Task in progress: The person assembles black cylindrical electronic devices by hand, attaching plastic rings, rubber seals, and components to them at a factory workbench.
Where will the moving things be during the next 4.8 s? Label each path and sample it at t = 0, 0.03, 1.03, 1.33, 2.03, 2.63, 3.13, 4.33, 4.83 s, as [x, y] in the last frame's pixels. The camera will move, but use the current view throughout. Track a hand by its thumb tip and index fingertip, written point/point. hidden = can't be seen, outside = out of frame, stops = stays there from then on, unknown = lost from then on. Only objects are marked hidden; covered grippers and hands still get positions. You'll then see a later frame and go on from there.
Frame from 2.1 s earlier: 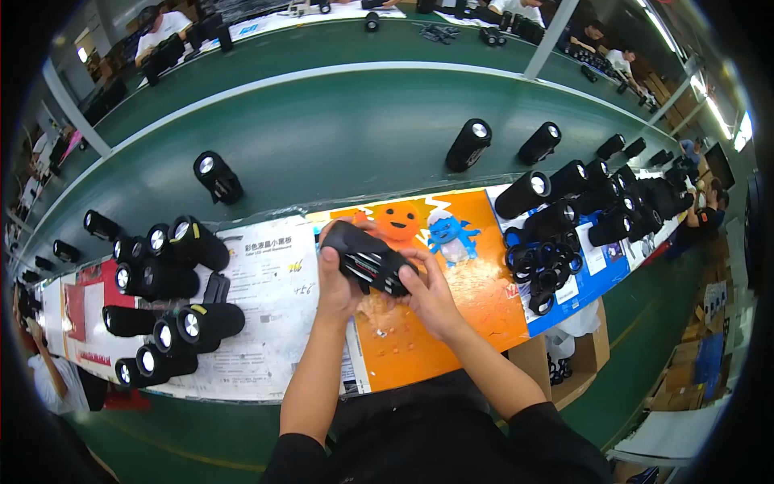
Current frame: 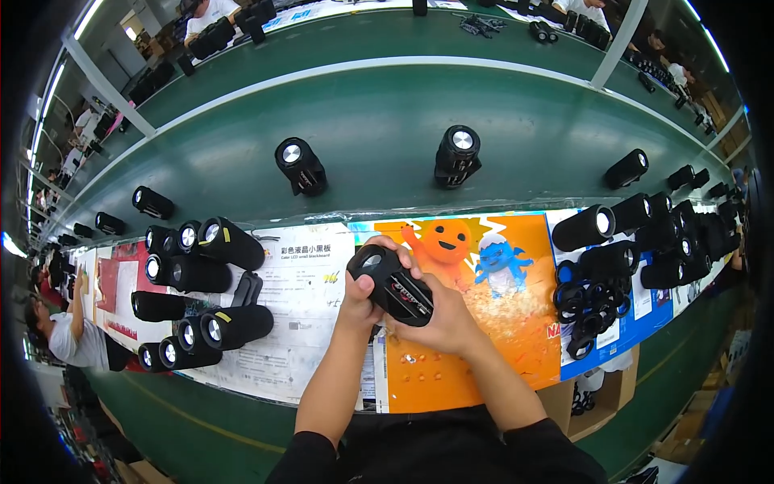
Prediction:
black cylindrical speaker: [392, 284] [392, 285] [402, 280] [406, 283] [411, 282] [447, 313] [438, 309] [436, 324] [433, 325]
black plastic ring: hidden hidden hidden hidden hidden [582, 347] [580, 353] [449, 297] [444, 303]
left hand: [366, 278]/[390, 244] [363, 279]/[391, 245] [380, 272]/[412, 250] [387, 281]/[416, 252] [399, 283]/[423, 252] [418, 298]/[440, 262] [402, 278]/[442, 263] [444, 307]/[462, 264] [439, 307]/[460, 271]
right hand: [393, 324]/[410, 284] [393, 325]/[410, 286] [395, 318]/[420, 281] [397, 322]/[424, 278] [398, 321]/[427, 272] [603, 325]/[606, 320] [569, 346]/[578, 345] [467, 318]/[469, 299] [459, 320]/[465, 307]

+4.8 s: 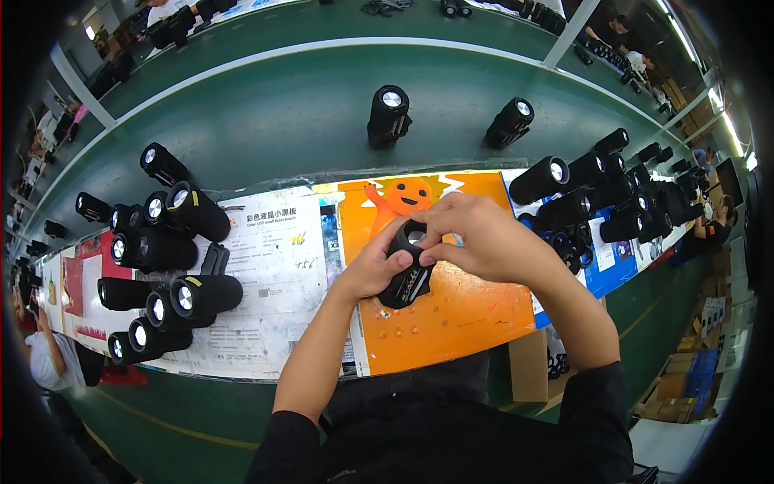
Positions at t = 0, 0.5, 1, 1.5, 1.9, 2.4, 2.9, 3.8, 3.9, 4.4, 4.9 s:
black cylindrical speaker: [405, 267] [408, 292] [388, 268] [347, 230] [329, 128] [363, 115] stops
black cylindrical speaker: [388, 116] [388, 116] [388, 116] [388, 116] [388, 116] [438, 118] [382, 210] [360, 220] [359, 219] [369, 220] [376, 229]
black plastic ring: [415, 236] [411, 291] [381, 241] [303, 217] [333, 111] [364, 98] stops
left hand: [408, 250]/[423, 225] [420, 299]/[423, 262] [387, 260]/[404, 225] [310, 227]/[324, 187] [343, 207]/[354, 193] [363, 216]/[372, 202] [364, 212]/[368, 188] [358, 232]/[350, 198] [347, 233]/[345, 197] [355, 238]/[371, 204] [374, 237]/[382, 209]
right hand: [430, 261]/[433, 249] [429, 288]/[427, 264] [459, 218]/[462, 233] [399, 222]/[384, 216] [328, 137]/[330, 107] [441, 132]/[447, 100] [384, 243]/[401, 174] [358, 274]/[375, 219] [359, 277]/[375, 224] [360, 276]/[376, 226] [365, 278]/[382, 231]

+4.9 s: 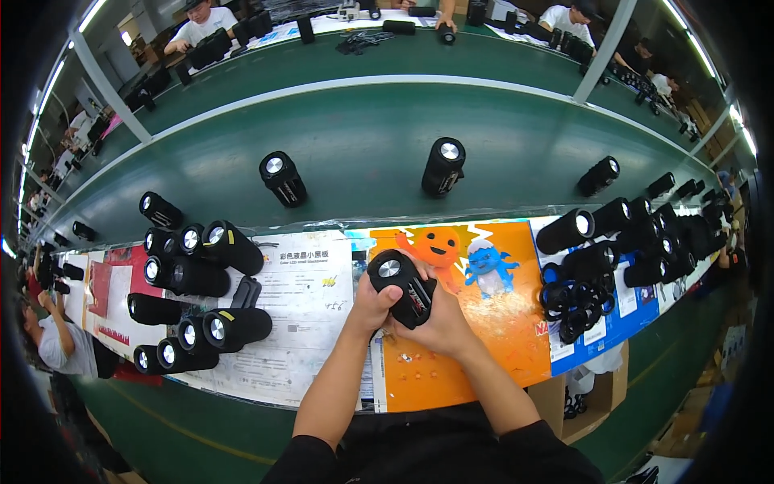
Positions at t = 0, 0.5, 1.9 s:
black cylindrical speaker: [402, 288] [460, 321] [430, 318]
left hand: [400, 289]/[410, 258] [427, 309]/[439, 275] [402, 299]/[440, 271]
right hand: [390, 322]/[410, 277] [410, 340]/[435, 302] [404, 350]/[436, 309]

